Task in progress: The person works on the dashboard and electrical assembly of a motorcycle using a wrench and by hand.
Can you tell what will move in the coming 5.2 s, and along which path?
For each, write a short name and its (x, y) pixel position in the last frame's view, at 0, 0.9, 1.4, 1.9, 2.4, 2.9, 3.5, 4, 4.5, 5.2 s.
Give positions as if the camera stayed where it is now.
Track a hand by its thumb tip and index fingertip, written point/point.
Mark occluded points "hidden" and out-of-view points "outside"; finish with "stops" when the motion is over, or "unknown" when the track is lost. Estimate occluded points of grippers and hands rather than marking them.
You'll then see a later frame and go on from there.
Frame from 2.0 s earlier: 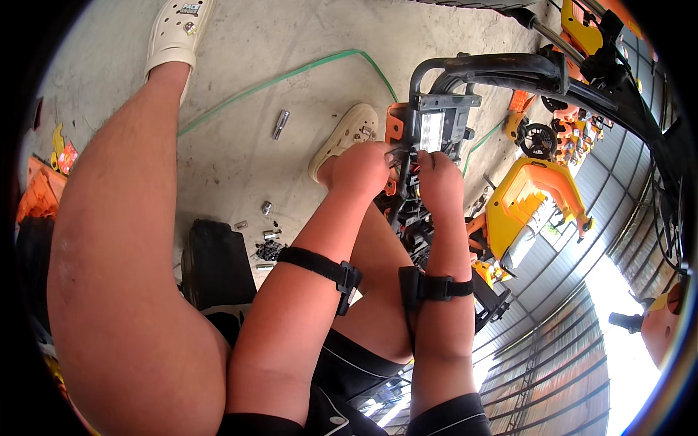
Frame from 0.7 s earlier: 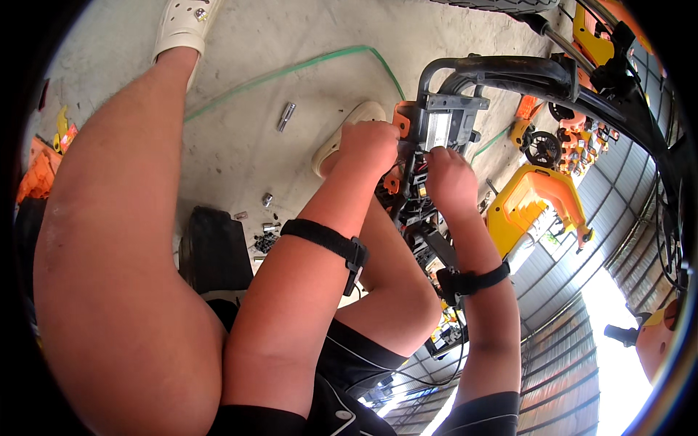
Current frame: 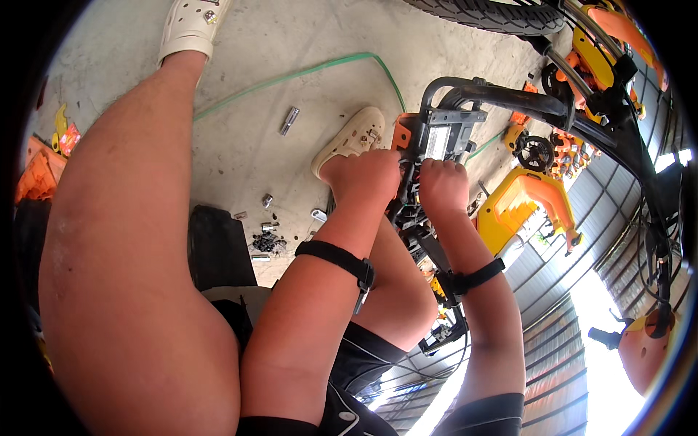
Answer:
small dark wrench: hidden (365, 121) (399, 171) (398, 167) hidden hidden hidden hidden hidden hidden
left hand: (387, 167)/(389, 167) (393, 144)/(394, 145) (387, 160)/(388, 157) (390, 163)/(392, 159) (401, 142)/(399, 146) (387, 164)/(385, 162) (391, 166)/(400, 157) (392, 156)/(393, 154) (395, 165)/(397, 161) (397, 172)/(395, 161)
right hand: (430, 175)/(432, 174) (424, 164)/(428, 171) (422, 161)/(413, 175) (424, 172)/(427, 174) (428, 176)/(430, 173) (421, 165)/(416, 177) (424, 173)/(430, 174) (423, 171)/(425, 177) (429, 174)/(431, 171) (429, 174)/(431, 171)

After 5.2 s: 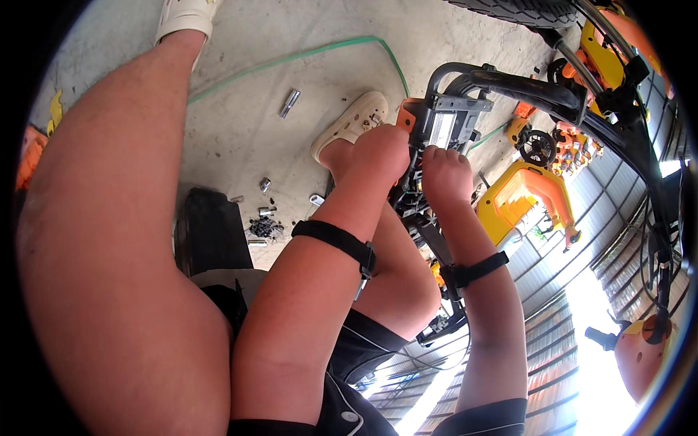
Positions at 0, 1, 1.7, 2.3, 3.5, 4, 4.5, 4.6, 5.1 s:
small dark wrench: hidden hidden hidden hidden (406, 149) (400, 140) (384, 127) (381, 126) (388, 136)
black hex key: hidden (431, 154) (430, 154) hidden hidden (425, 155) (457, 159) (435, 155) (414, 147)
left hand: (400, 159)/(399, 147) (399, 159)/(399, 145) (401, 153)/(407, 142) (403, 150)/(412, 139) (403, 151)/(408, 142) (398, 144)/(403, 132) (390, 133)/(393, 122) (389, 132)/(393, 121) (393, 141)/(395, 130)
right hand: (433, 162)/(435, 159) (428, 155)/(434, 163) (428, 160)/(434, 161) (433, 165)/(436, 162) (420, 153)/(426, 163) (423, 158)/(419, 168) (456, 167)/(450, 169) (439, 162)/(433, 163) (422, 150)/(417, 157)

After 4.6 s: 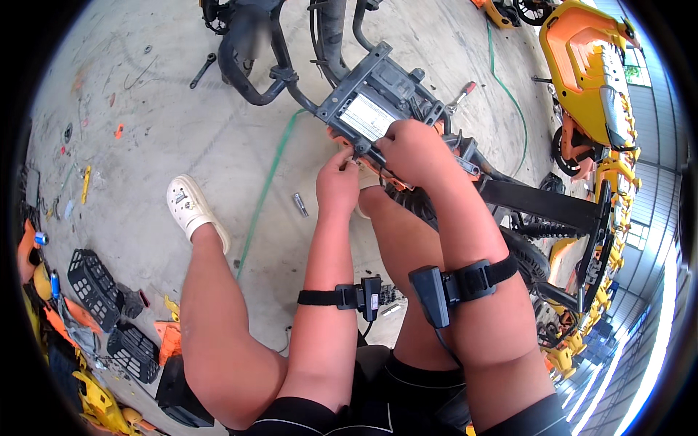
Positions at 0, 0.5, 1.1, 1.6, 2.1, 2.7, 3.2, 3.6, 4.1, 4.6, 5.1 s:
small dark wrench: (346, 163) (352, 166) (352, 164) (355, 165) (356, 164) (358, 164) stops
black hex key: (378, 142) (369, 154) (375, 146) hidden hidden hidden (378, 146) (375, 145) (376, 144) stops
right hand: (383, 144)/(393, 146) (374, 149)/(385, 155) (375, 146)/(389, 153) (371, 150)/(386, 156) stops

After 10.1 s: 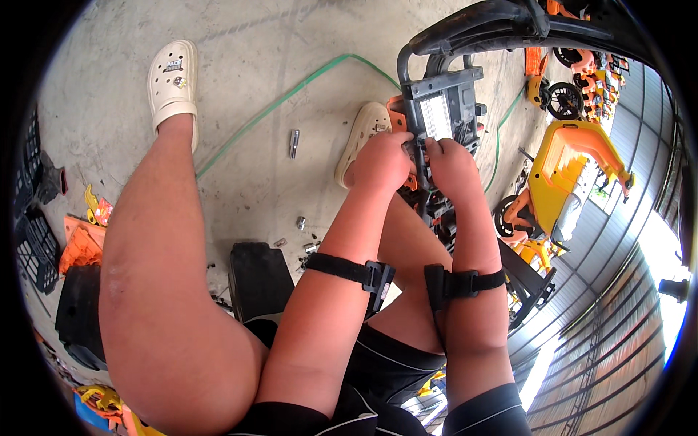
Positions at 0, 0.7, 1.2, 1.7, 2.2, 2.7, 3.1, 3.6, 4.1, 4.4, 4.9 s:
small dark wrench: (408, 146) (409, 147) (410, 148) (409, 147) (409, 147) hidden hidden hidden (408, 152) (407, 149) (372, 106)
left hand: (406, 155)/(407, 140) (405, 152)/(409, 139) (407, 151)/(411, 142) (403, 150)/(408, 138) (402, 148)/(409, 138) (395, 148)/(400, 143) (395, 128)/(400, 129) (392, 145)/(399, 138) (405, 157)/(402, 152) (405, 157)/(404, 146) (402, 125)/(403, 127)

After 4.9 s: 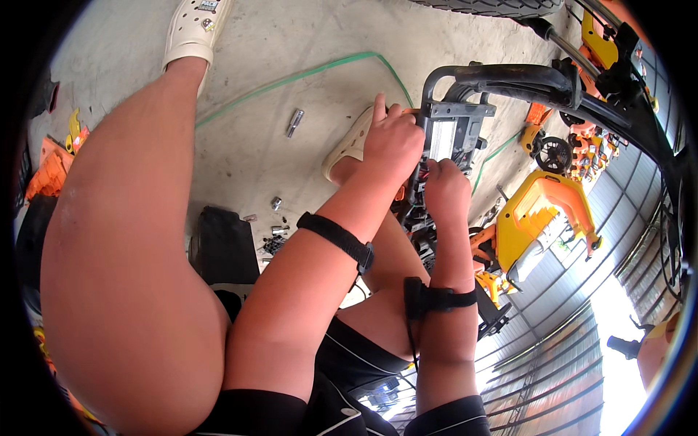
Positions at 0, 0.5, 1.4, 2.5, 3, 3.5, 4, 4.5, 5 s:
small dark wrench: (387, 110) hidden hidden (405, 158) hidden hidden hidden (379, 105) hidden
left hand: (410, 137)/(409, 139) (398, 152)/(400, 146) (393, 157)/(396, 154) (403, 162)/(399, 157) (400, 162)/(399, 159) (402, 138)/(403, 140) (397, 152)/(400, 151) (410, 136)/(406, 140) (403, 165)/(401, 158)

